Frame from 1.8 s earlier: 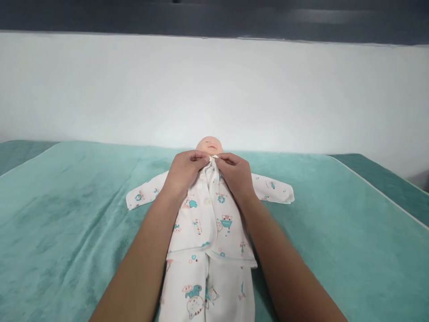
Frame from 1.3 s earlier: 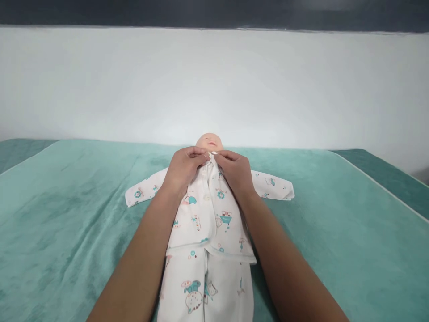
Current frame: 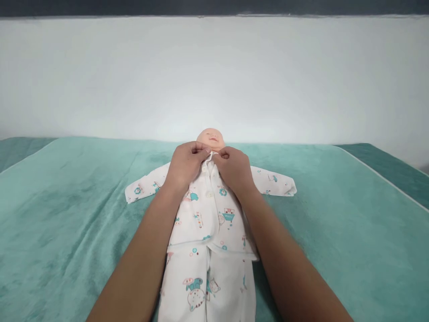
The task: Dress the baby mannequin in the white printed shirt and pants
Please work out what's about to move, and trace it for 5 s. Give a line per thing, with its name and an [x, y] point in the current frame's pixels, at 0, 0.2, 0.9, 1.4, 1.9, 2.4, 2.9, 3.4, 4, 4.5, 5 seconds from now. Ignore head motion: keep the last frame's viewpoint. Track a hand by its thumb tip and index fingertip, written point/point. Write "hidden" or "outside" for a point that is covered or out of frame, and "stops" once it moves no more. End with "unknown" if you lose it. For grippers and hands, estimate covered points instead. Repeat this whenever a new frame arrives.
left hand: [211, 151]/[211, 155] [212, 151]/[212, 153] [213, 152]/[207, 152] [212, 153]/[206, 155] [209, 160]/[209, 153] [209, 159]/[209, 152] [209, 159]/[209, 152] [207, 159]/[206, 162] [205, 173]/[203, 178] [203, 167]/[203, 169] [209, 167]/[203, 169]
right hand: [217, 156]/[220, 163] [218, 153]/[221, 160] [214, 154]/[214, 158] [209, 159]/[209, 157] [207, 167]/[208, 157] [215, 159]/[212, 156] [212, 156]/[211, 157] [210, 167]/[222, 173] [214, 180]/[219, 187] [208, 171]/[209, 171] [205, 176]/[204, 173]

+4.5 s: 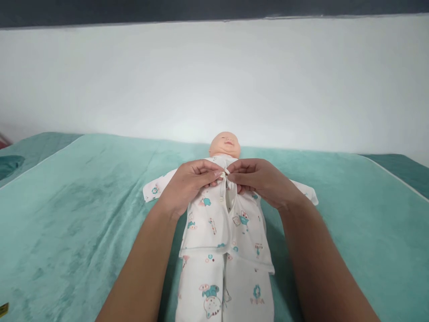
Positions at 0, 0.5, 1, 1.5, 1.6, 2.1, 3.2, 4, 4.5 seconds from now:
left hand: [224, 174]/[223, 175] [230, 174]/[222, 175] [221, 183]/[221, 171] [219, 177]/[219, 172] [220, 178]/[219, 178] [225, 205]/[222, 210] [237, 200]/[227, 197] [238, 200]/[228, 195] [238, 204]/[226, 197]
right hand: [228, 178]/[228, 178] [225, 183]/[223, 179] [229, 178]/[225, 175] [230, 177]/[231, 177] [230, 180]/[233, 183] [233, 214]/[246, 212] [232, 194]/[245, 203] [236, 192]/[240, 204] [230, 212]/[233, 206]

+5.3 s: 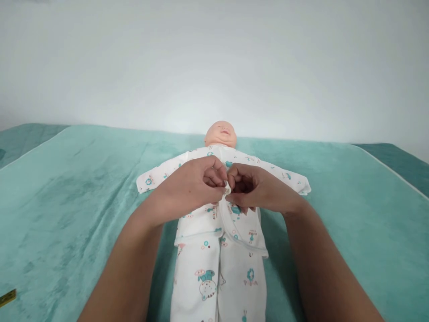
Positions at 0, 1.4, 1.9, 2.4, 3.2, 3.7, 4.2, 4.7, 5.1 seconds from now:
white printed baby shirt: [221, 200] [221, 199] [222, 199] [222, 199] [221, 190] [218, 191] [220, 181] [220, 180] [218, 184]
left hand: [220, 193]/[224, 185] [219, 188]/[225, 185] [221, 185]/[222, 192] [220, 189]/[222, 196] [175, 266]/[178, 244] [169, 258]/[171, 259] [149, 199]/[144, 185] [134, 183]/[141, 172] [133, 187]/[135, 175]
right hand: [227, 200]/[234, 191] [225, 196]/[236, 187] [225, 196]/[234, 188] [225, 201]/[230, 190] [233, 260]/[238, 253] [260, 277]/[257, 278] [296, 196]/[308, 186] [312, 185]/[308, 181] [282, 205]/[278, 193]

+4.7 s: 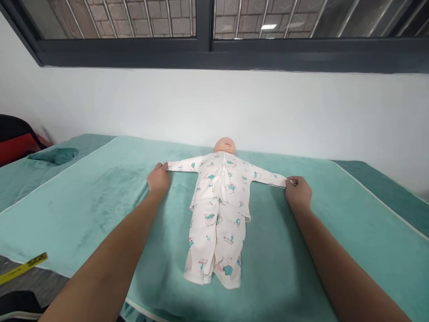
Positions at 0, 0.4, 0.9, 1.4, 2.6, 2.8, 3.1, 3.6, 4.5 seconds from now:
white printed baby pants: [217, 242] [217, 242] [217, 242] [217, 242] [217, 232] [217, 234] [215, 235] [215, 232] [214, 245]
left hand: [165, 172]/[169, 167] [165, 174]/[166, 167] [166, 184]/[167, 175] [172, 192]/[177, 184] [191, 286]/[192, 271] [193, 283]/[199, 270] [188, 286]/[195, 273] [214, 291]/[224, 279] [207, 191]/[205, 186]
right hand: [287, 181]/[286, 180] [259, 185]/[257, 179] [227, 202]/[220, 201] [215, 187]/[216, 174] [206, 290]/[202, 301] [209, 299]/[205, 311] [208, 304]/[201, 308] [238, 290]/[231, 287] [242, 181]/[244, 178]

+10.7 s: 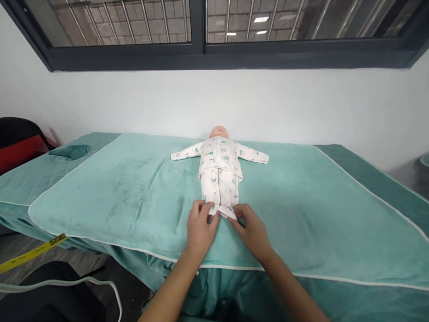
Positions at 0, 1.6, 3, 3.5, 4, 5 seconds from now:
crumpled white garment: hidden hidden hidden hidden [193, 247] [210, 189]
left hand: [214, 212]/[215, 205] [215, 225]/[220, 220] unknown

